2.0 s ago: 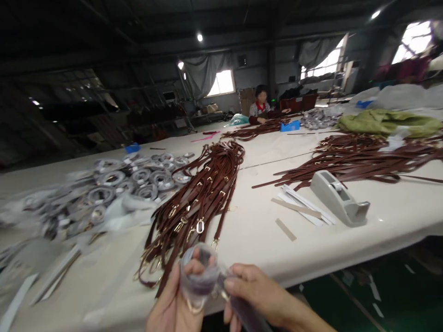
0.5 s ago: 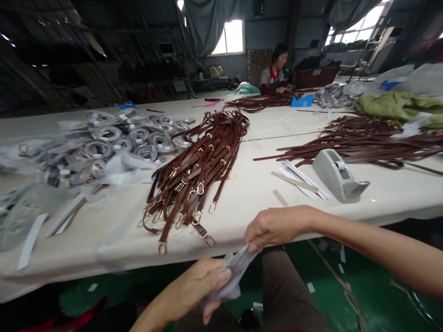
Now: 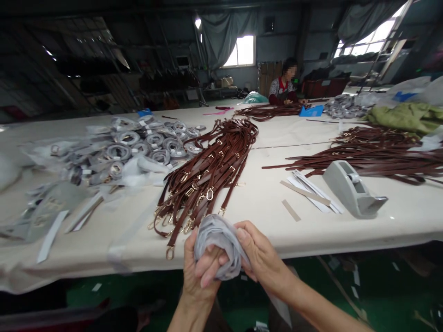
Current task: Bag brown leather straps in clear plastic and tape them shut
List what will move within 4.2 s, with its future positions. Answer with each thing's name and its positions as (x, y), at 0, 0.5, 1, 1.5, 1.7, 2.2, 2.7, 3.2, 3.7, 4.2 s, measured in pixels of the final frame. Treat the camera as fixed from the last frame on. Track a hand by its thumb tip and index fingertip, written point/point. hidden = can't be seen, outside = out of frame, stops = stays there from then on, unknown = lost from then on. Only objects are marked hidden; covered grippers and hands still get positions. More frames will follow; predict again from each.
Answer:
coiled strap in clear plastic sleeve: (218, 246) (224, 241) (238, 221) (249, 220) (250, 219) (249, 217) (248, 219) (247, 220) (246, 218) (243, 219)
left hand: (202, 231)/(204, 265) (205, 230)/(209, 266) (240, 216)/(242, 211) (252, 232)/(252, 230) (249, 231)/(253, 227) (250, 233)/(256, 224) (237, 224)/(238, 209) (242, 222)/(242, 208) (239, 227)/(244, 229) (247, 231)/(248, 218)
right hand: (239, 230)/(233, 244) (234, 244)/(235, 251) (244, 222)/(251, 219) (258, 225)/(255, 219) (268, 230)/(261, 222) (266, 220)/(255, 219) (265, 222)/(255, 218) (265, 223)/(255, 220) (261, 222)/(253, 219) (260, 223)/(252, 220)

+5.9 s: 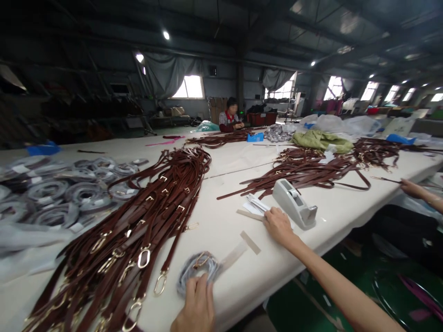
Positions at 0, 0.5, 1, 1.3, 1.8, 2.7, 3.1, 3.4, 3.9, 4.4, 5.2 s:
coiled strap in clear plastic sleeve: (199, 274) (197, 272) (195, 270) (194, 264) (206, 268) (228, 275) (225, 277) (225, 278) (223, 295) (226, 316) outside
long brown and white paper strip: (252, 216) (254, 212) (252, 219) (242, 264) (226, 280) (203, 259) (200, 261) (200, 259) (217, 263) (226, 276) (237, 322)
right hand: (267, 221)/(266, 219) (268, 221)/(265, 220) (267, 229)/(268, 235) (262, 270)/(267, 281) (238, 284)/(243, 295) (231, 286)/(232, 298) (232, 306)/(236, 285) (239, 299)/(231, 302) (233, 294)/(229, 303) (232, 308)/(232, 312) (233, 316)/(220, 330)

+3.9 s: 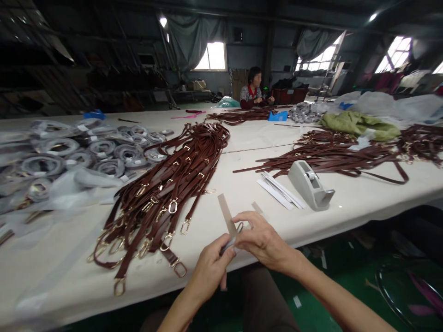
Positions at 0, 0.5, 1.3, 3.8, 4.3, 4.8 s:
coiled strap in clear plastic sleeve: (231, 243) (232, 258) (232, 271) hidden hidden hidden
long brown and white paper strip: (228, 219) (235, 231) (242, 263) hidden hidden hidden
piece of clear tape: hidden hidden hidden hidden (334, 199) (334, 246)
left hand: (238, 246)/(236, 251) (239, 258)/(237, 263) (236, 259)/(233, 268) unknown
right hand: (239, 244)/(235, 249) (237, 254)/(238, 257) (238, 259)/(227, 265) (318, 180)/(321, 186) (331, 189)/(333, 196) (317, 216)/(320, 224)

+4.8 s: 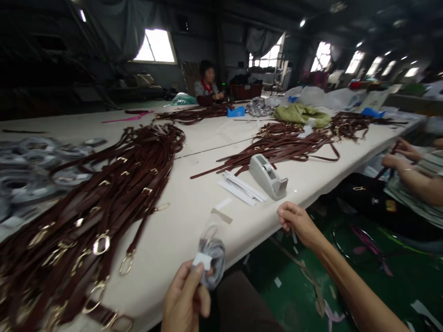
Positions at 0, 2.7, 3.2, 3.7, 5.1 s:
coiled strap in clear plastic sleeve: hidden (227, 303) (219, 319) (222, 307) hidden
long brown and white paper strip: hidden (229, 299) (228, 317) (237, 286) hidden
right hand: (276, 210)/(280, 217) (231, 307)/(232, 290) outside/(228, 321) (228, 291)/(233, 300) unknown

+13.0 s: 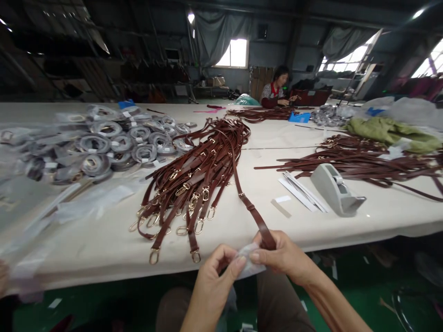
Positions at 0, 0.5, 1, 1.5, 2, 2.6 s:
brown leather strap with gold clasp: (253, 214) (251, 209) (247, 211) (273, 183) (266, 185) (264, 187)
empty clear plastic sleeve: (247, 262) (235, 276) (236, 269) (234, 266) (237, 271) (238, 272)
left hand: (245, 258)/(239, 270) (237, 256)/(238, 273) (241, 263)/(238, 265) (231, 266)/(231, 277) (233, 274)/(232, 285) (237, 276)/(236, 282)
right hand: (250, 256)/(257, 256) (253, 228)/(252, 240) (239, 238)/(247, 246) (277, 202)/(267, 203) (266, 200)/(259, 204) (264, 203)/(257, 207)

